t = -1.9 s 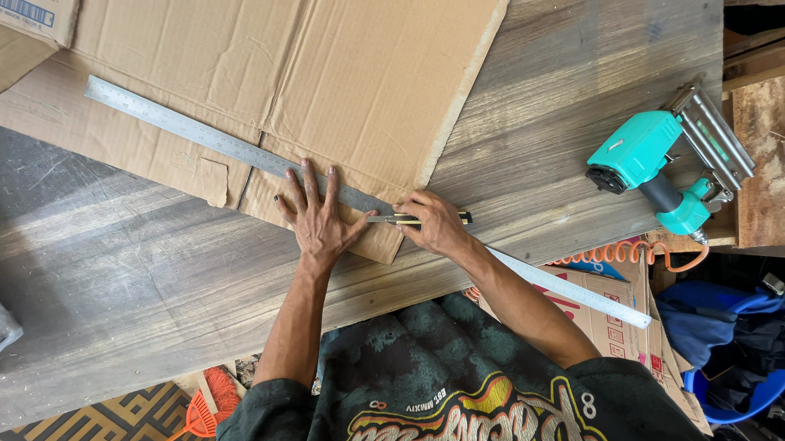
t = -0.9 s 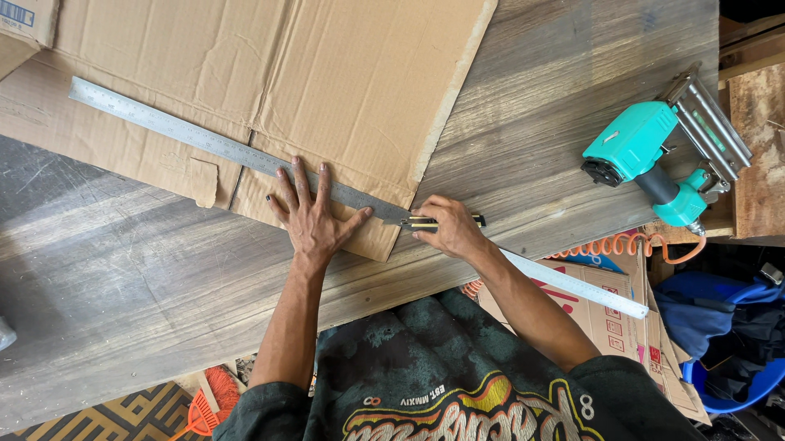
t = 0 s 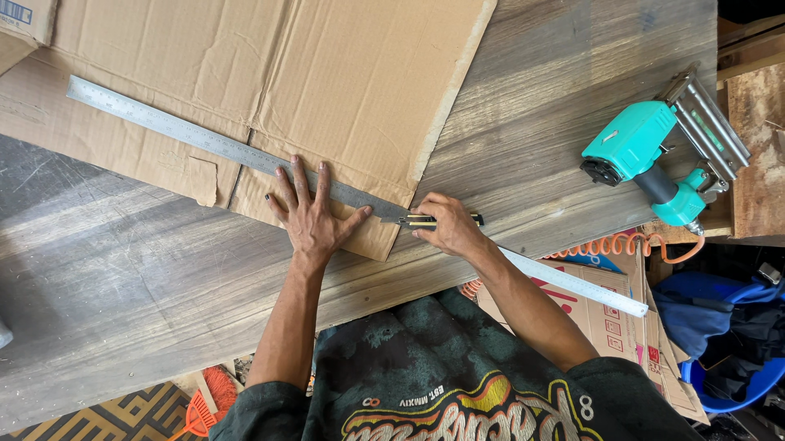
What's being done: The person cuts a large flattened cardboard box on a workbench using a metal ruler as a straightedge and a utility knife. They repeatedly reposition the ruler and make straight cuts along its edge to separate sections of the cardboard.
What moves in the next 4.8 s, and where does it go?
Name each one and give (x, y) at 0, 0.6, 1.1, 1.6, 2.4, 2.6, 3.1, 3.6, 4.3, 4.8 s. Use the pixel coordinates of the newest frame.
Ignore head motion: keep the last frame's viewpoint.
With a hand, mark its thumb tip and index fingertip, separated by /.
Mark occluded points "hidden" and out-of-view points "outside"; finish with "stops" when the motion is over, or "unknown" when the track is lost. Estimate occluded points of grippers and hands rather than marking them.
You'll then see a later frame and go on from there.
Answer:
yellow and black utility knife: (430, 220) (430, 220) (429, 221) (429, 223) (402, 191) stops
right hand: (416, 232)/(415, 218) (417, 234)/(416, 217) (416, 235)/(411, 213) (413, 234)/(413, 218) (386, 197)/(387, 182) stops

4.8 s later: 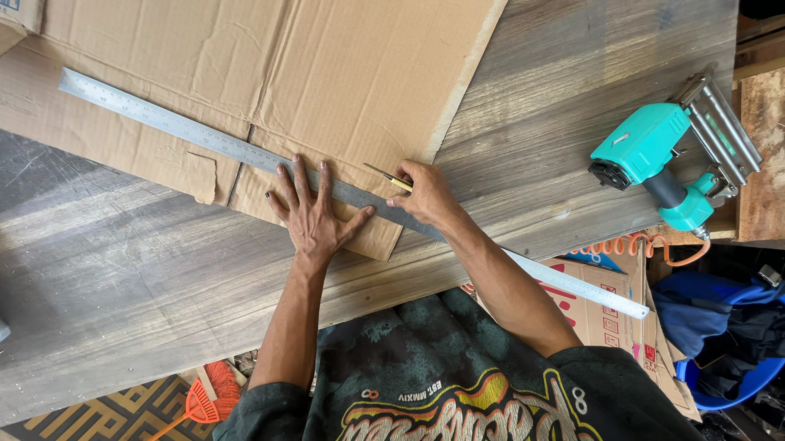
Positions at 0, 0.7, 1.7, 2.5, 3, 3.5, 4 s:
long metal ruler: (358, 197) (360, 198) (361, 198) (355, 196) (357, 197) (320, 195) (283, 181)
yellow and black utility knife: (407, 187) (412, 190) (406, 188) (395, 186) (277, 151) (195, 105) (133, 88)
left hand: (375, 211)/(327, 160) (376, 211)/(327, 162) (376, 211)/(326, 161) (366, 207)/(295, 160) (256, 160)/(248, 143) (218, 146)/(169, 118) (171, 131)/(118, 94)
right hand: (392, 202)/(395, 183) (406, 208)/(398, 187) (394, 204)/(396, 184) (384, 202)/(386, 181) (267, 162)/(266, 146) (187, 115)/(187, 99) (129, 98)/(112, 76)

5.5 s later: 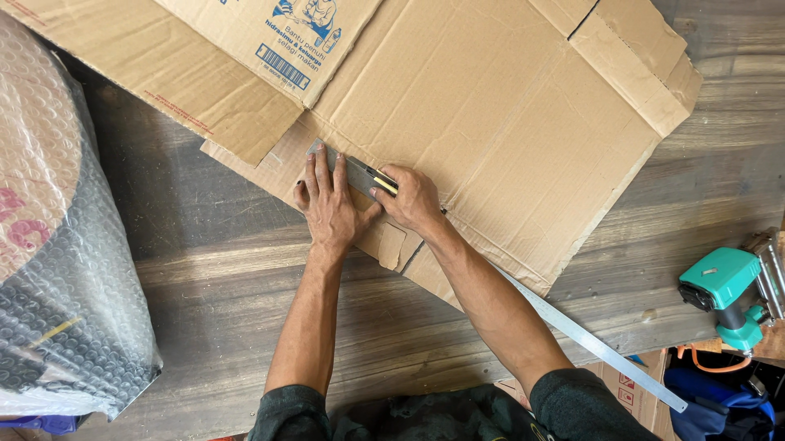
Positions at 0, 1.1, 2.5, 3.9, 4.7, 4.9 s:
yellow and black utility knife: (385, 184) (385, 180) (383, 180) (359, 160) stops
right hand: (376, 191)/(378, 182) (376, 191)/(381, 182) (375, 190)/(380, 183) (351, 164)/(354, 165) stops

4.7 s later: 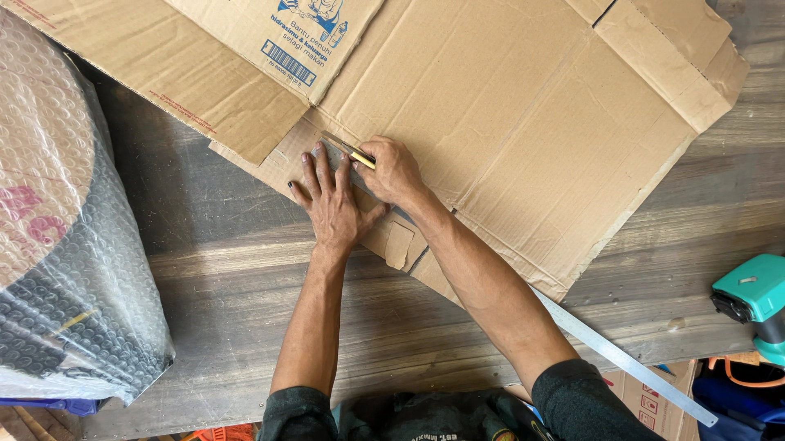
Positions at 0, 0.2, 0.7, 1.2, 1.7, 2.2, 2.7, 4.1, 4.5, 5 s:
long metal ruler: (500, 266) (501, 267) (503, 267) (507, 269) (512, 276) (533, 293) (541, 302) stops
yellow and black utility knife: (365, 159) (365, 160) (365, 162) (364, 163) (391, 170) (481, 224) (569, 293) (554, 321) (557, 321) (563, 321)
left hand: (392, 205)/(347, 158) (393, 207)/(348, 158) (391, 208)/(346, 157) (390, 207)/(347, 158) (393, 204)/(347, 160) (444, 244)/(431, 221) (509, 306)/(515, 292) (495, 285)/(501, 280) stops
right hand: (356, 164)/(365, 166) (357, 164)/(365, 167) (356, 162)/(364, 167) (355, 162)/(361, 166) (381, 173)/(384, 173) (473, 228)/(468, 215) (556, 298)/(562, 286) (544, 317)/(546, 304) stops

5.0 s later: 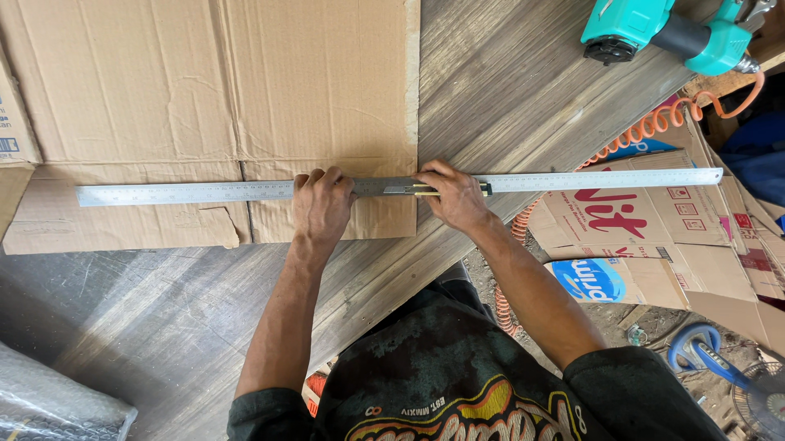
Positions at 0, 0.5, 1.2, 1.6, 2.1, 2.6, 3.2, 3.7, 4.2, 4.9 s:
long metal ruler: (397, 186) (396, 186) (396, 185) (396, 187) (392, 186) (369, 189) (350, 195) (324, 197) (300, 196) (277, 197)
yellow and black utility knife: (435, 190) (438, 192) (438, 191) (439, 190) (438, 189) (407, 187) (283, 203) (199, 197) (164, 190) (117, 174)
left hand: (351, 197)/(347, 190) (351, 197)/(347, 188) (349, 198)/(347, 184) (349, 199)/(347, 186) (350, 198)/(347, 186) (338, 200)/(328, 183) (209, 208)/(153, 197) (178, 208)/(121, 195) (170, 203)/(119, 191) (173, 201)/(111, 186)
right hand: (416, 193)/(415, 181) (423, 192)/(419, 181) (420, 193)/(419, 180) (420, 193)/(419, 181) (419, 191)/(419, 181) (387, 192)/(384, 172) (274, 212)/(255, 192) (190, 206)/(167, 190) (155, 198)/(137, 192) (112, 177)/(104, 173)

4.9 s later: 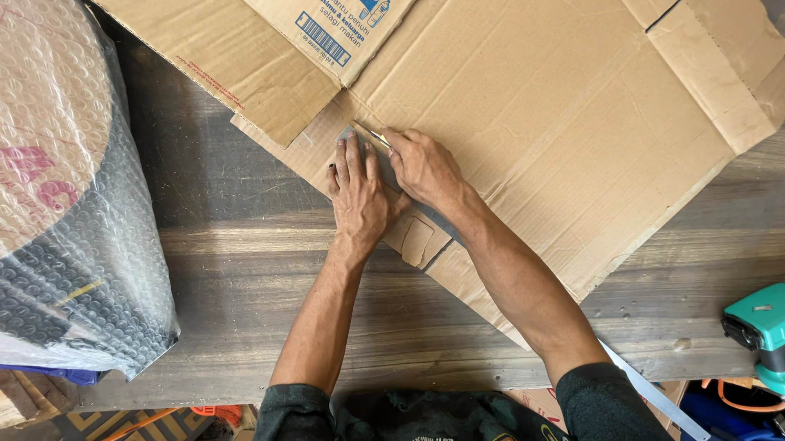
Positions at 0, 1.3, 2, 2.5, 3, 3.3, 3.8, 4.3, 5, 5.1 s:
yellow and black utility knife: (392, 148) (385, 149) (387, 151) (414, 86) (399, 58) (398, 57) (404, 107) (382, 147) (385, 154) (388, 157)
left hand: (406, 198)/(370, 147) (400, 198)/(368, 145) (402, 195)/(368, 146) (405, 196)/(366, 143) (404, 197)/(366, 145) (404, 198)/(366, 145) (404, 198)/(368, 145) (396, 192)/(367, 146) (396, 196)/(366, 145) (390, 191)/(364, 144)
right hand: (390, 149)/(379, 136) (384, 153)/(379, 146) (388, 156)/(385, 153) (380, 108)/(384, 110) (373, 97)/(375, 103) (377, 96)/(376, 105) (404, 114)/(396, 105) (378, 151)/(382, 148) (385, 156)/(387, 156) (391, 162)/(393, 161)

